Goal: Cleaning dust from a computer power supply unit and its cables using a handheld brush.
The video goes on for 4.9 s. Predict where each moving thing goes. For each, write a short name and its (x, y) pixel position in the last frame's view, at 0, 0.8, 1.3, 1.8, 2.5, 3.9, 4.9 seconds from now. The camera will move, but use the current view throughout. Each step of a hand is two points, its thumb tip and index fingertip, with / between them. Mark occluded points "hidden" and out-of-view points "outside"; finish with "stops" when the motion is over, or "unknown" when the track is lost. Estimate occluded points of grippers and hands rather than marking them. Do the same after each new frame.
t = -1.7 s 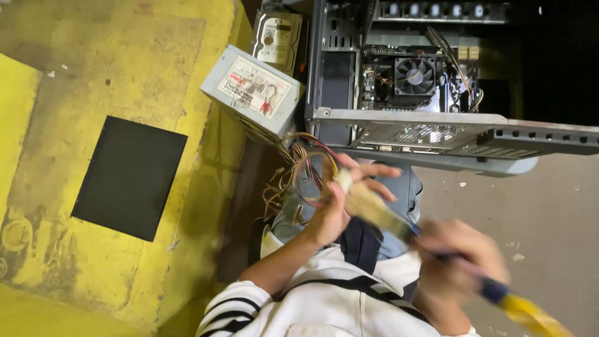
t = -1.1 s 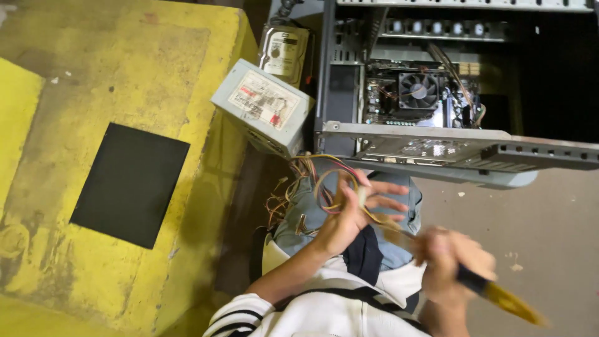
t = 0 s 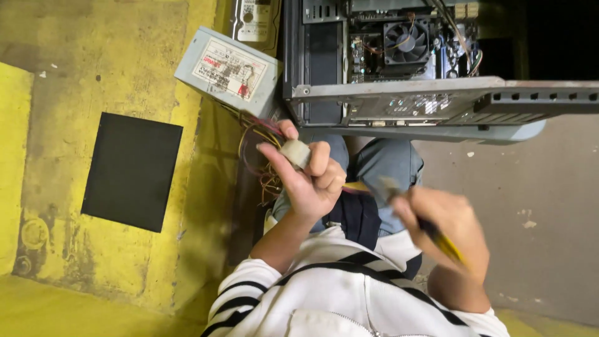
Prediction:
paintbrush with blue and yellow handle: (421, 223) (483, 257) (470, 247) (483, 269) (405, 215) (493, 250) (399, 204)
bundle of multicolored power supply cables: (281, 157) (290, 153) (293, 152) (295, 153) (278, 152) (279, 164) (309, 180)
left hand: (264, 147)/(294, 139) (270, 139)/(291, 146) (273, 131)/(292, 145) (277, 134)/(296, 146) (267, 142)/(295, 126) (330, 137)/(376, 131) (382, 187)/(396, 170)
right hand: (392, 206)/(411, 219) (464, 255)/(467, 268) (447, 232)/(440, 245) (561, 284)/(468, 277) (377, 206)/(377, 202) (497, 245)/(471, 224) (385, 211)/(391, 193)

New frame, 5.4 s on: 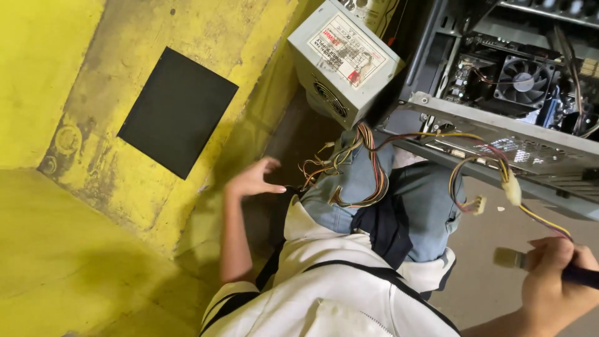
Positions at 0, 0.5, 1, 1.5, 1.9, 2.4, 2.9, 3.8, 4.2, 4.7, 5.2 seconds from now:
paintbrush with blue and yellow handle: (566, 271) (479, 243) (527, 280) (504, 304) (465, 281) (488, 311) (511, 298) (485, 292) (499, 331) (451, 282) outside
bundle of multicolored power supply cables: (393, 164) (357, 184) (362, 188) (376, 189) (374, 186) (379, 190) (378, 187) (370, 186) (373, 191) (381, 184) (385, 184)
left hand: (280, 191)/(277, 163) (325, 190)/(332, 181) (367, 177)/(379, 193) (390, 185)/(391, 198) (387, 181)/(390, 193) (394, 188)/(395, 198) (394, 186)/(394, 193) (393, 209)/(391, 211) (391, 207)/(386, 217) (404, 193)/(397, 211) (415, 184)/(414, 194)
right hand: (567, 240)/(543, 249) (462, 237)/(474, 248) (496, 259)/(492, 241) (517, 310)/(482, 298) (442, 261)/(437, 265) (478, 315)/(460, 312) (503, 282)/(478, 285) (458, 270)/(450, 272) (484, 315)/outside (437, 284)/(431, 274) (519, 288)/(554, 306)

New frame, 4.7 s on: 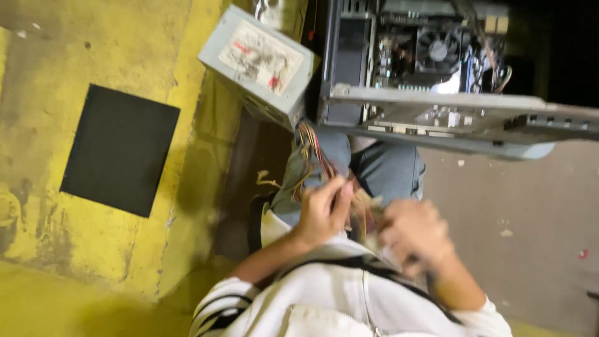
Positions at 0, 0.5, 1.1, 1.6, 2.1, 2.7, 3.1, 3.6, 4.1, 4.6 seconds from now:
paintbrush with blue and yellow handle: (416, 257) (512, 301) (434, 241) (495, 213) (505, 270) (398, 221) (429, 234) (437, 212) (416, 194) (529, 268)
bundle of multicolored power supply cables: (326, 183) (328, 183) (327, 178) (327, 172) (327, 172) (327, 161) (329, 158) (330, 171) stops
left hand: (348, 187)/(348, 205) (355, 176)/(357, 185) (360, 175)/(360, 198) (355, 169)/(357, 170) (351, 178)/(360, 169) (346, 157)/(353, 170) (338, 151)/(348, 170) (345, 164)/(351, 165) (383, 216)/(394, 172) (367, 179)/(362, 176)
right hand: (403, 263)/(399, 253) (458, 258)/(489, 267) (404, 211)/(389, 208) (489, 212)/(448, 185) (503, 266)/(505, 284) (387, 203)/(384, 223) (398, 204)/(387, 207) (424, 203)/(397, 192) (381, 182)/(377, 201) (540, 268)/(490, 232)

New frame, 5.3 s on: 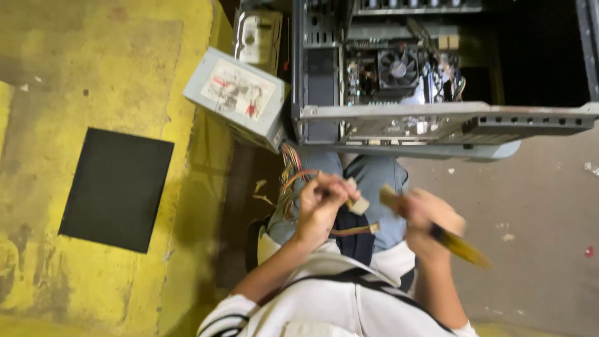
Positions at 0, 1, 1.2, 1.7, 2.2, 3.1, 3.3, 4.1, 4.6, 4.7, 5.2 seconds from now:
paintbrush with blue and yellow handle: (432, 229) (427, 292) (413, 234) (432, 273) (397, 253) (460, 287) (445, 244) (437, 242) (470, 262) (426, 252) (438, 245)
left hand: (346, 196)/(339, 196) (349, 201)/(344, 174) (346, 195)/(346, 194) (347, 189)/(350, 196) (357, 191)/(360, 201) (327, 171)/(349, 187) (336, 169)/(345, 191) (341, 165)/(347, 190) (341, 172)/(337, 203) (345, 172)/(338, 199) (347, 165)/(336, 195)
right hand: (416, 204)/(399, 213) (423, 308)/(389, 292) (389, 213)/(396, 210) (390, 260)/(388, 254) (371, 238)/(383, 241) (456, 277)/(425, 265) (424, 213)/(410, 224) (403, 214)/(396, 227) (456, 244)/(427, 244) (398, 231)/(388, 237) (407, 224)/(400, 240)

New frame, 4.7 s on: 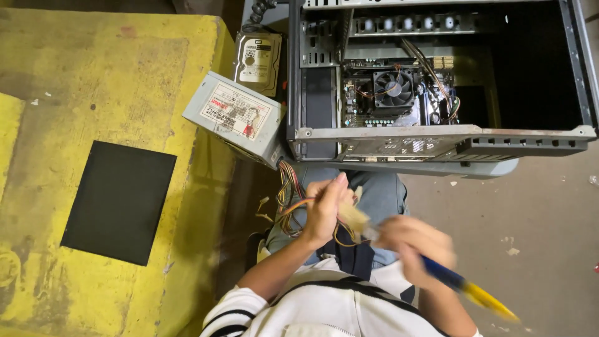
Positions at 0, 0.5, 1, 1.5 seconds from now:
paintbrush with blue and yellow handle: (421, 262) (434, 254) (429, 266) (415, 246)
left hand: (341, 180)/(334, 206) (343, 173)/(332, 203) (343, 173)/(332, 202) (352, 219)/(348, 231)
right hand: (393, 240)/(384, 246) (402, 233)/(396, 249) (405, 240)/(393, 249) (385, 228)/(380, 240)

